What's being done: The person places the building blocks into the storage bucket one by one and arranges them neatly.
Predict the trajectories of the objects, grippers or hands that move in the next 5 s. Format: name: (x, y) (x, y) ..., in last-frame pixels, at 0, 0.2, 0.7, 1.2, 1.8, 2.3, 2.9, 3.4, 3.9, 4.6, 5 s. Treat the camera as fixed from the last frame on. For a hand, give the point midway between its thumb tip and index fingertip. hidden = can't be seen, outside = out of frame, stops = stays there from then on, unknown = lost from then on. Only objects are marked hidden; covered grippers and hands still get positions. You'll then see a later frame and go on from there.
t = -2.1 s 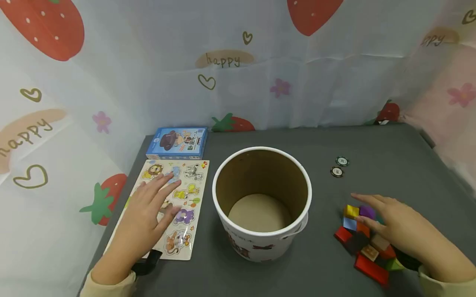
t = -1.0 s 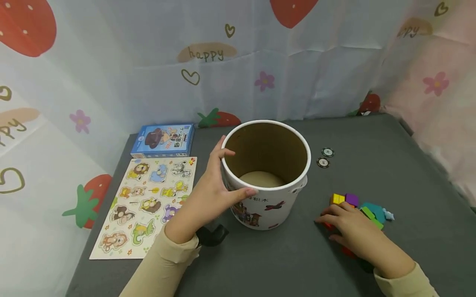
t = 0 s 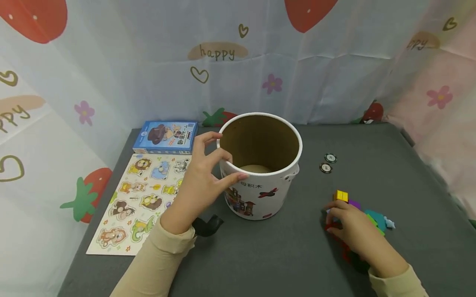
white storage bucket: (260, 165) (251, 164) stops
light blue block: hidden (330, 210) (303, 157) (251, 148) (252, 168) stops
yellow block: (341, 196) (341, 196) (341, 196) (341, 196) (341, 196) (341, 198) (320, 144) (248, 156) hidden hidden hidden
left hand: (234, 171) (226, 170) (223, 157) (224, 158) stops
right hand: (319, 223) (321, 215) (293, 162) (247, 152) (289, 140) (325, 199) (302, 151) (246, 160) (301, 163) (357, 234) (359, 228)

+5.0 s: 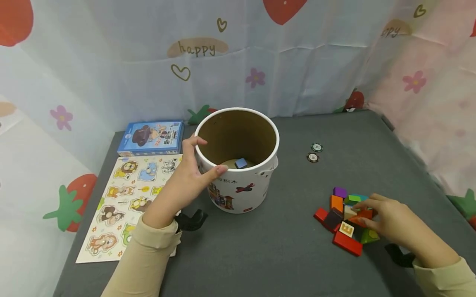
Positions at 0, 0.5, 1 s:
flat orange block: (362, 217) (310, 161) (239, 149)
right hand: (345, 212) (308, 165) (248, 150)

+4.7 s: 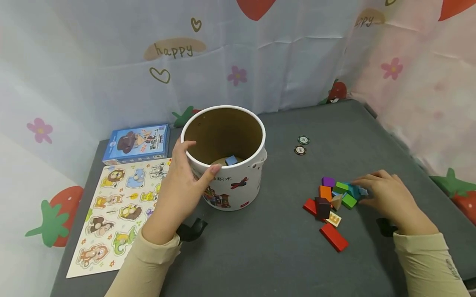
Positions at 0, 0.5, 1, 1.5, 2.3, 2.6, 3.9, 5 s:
teal block: (354, 191) (344, 195) (325, 197) (322, 164) (264, 160) (237, 158) stops
long red block: (334, 237) (334, 237) (334, 237) (334, 237) (334, 237) (334, 237) (301, 251) (226, 160)
right hand: (345, 191) (329, 194) (313, 199) (306, 167) (230, 148) (273, 147) (282, 237) (232, 154)

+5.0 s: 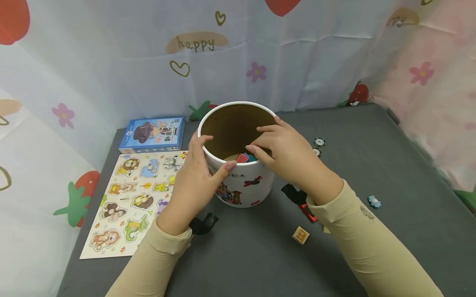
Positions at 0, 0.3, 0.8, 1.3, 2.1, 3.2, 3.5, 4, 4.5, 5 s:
long red block: (242, 158) (229, 158) stops
wooden letter cube: (300, 236) (300, 236) (298, 237) (278, 145) (239, 158) stops
red rectangular block: (308, 213) (308, 213) (308, 213) (308, 213) (308, 213) (301, 162) (295, 120) hidden hidden hidden
dark brown block: (331, 219) (331, 219) (331, 219) (331, 219) (331, 219) (331, 219) (331, 219) (331, 219) (331, 219) (310, 207)
right hand: (248, 152) (284, 173) (285, 233) (267, 148) (292, 167) (286, 161) (270, 127) (239, 147) (294, 187) (292, 203)

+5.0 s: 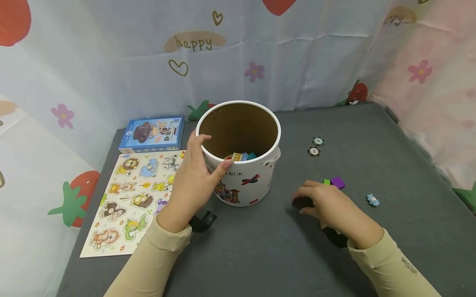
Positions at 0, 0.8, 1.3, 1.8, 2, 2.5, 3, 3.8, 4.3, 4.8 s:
purple block: (338, 182) (338, 182) (338, 182) (331, 170) (314, 127) (239, 128) hidden hidden hidden hidden
plain wooden triangular block: (326, 225) (326, 225) (326, 225) (326, 225) (326, 225) (326, 225) (326, 225) (309, 225) (274, 134) hidden
right hand: (290, 201) (247, 132) (316, 160) (316, 172) (300, 133) (241, 126) (307, 156) (305, 221) (270, 138) (244, 138)

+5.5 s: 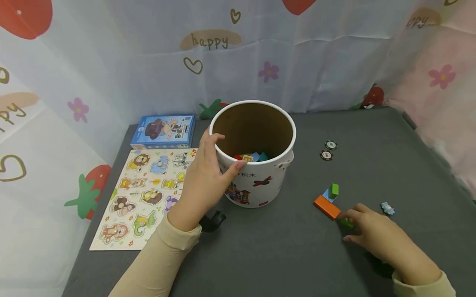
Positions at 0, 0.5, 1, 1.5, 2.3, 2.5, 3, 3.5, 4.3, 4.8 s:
green triangular block: (347, 224) (346, 236) (283, 134) (254, 159) stops
long orange block: (327, 207) (327, 207) (327, 207) (327, 207) (324, 205) (324, 206) (315, 214) (317, 140) hidden hidden
right hand: (331, 227) (327, 233) (275, 143) (255, 146) (312, 213) (314, 211) (310, 218) (312, 149) (260, 144) (317, 190)

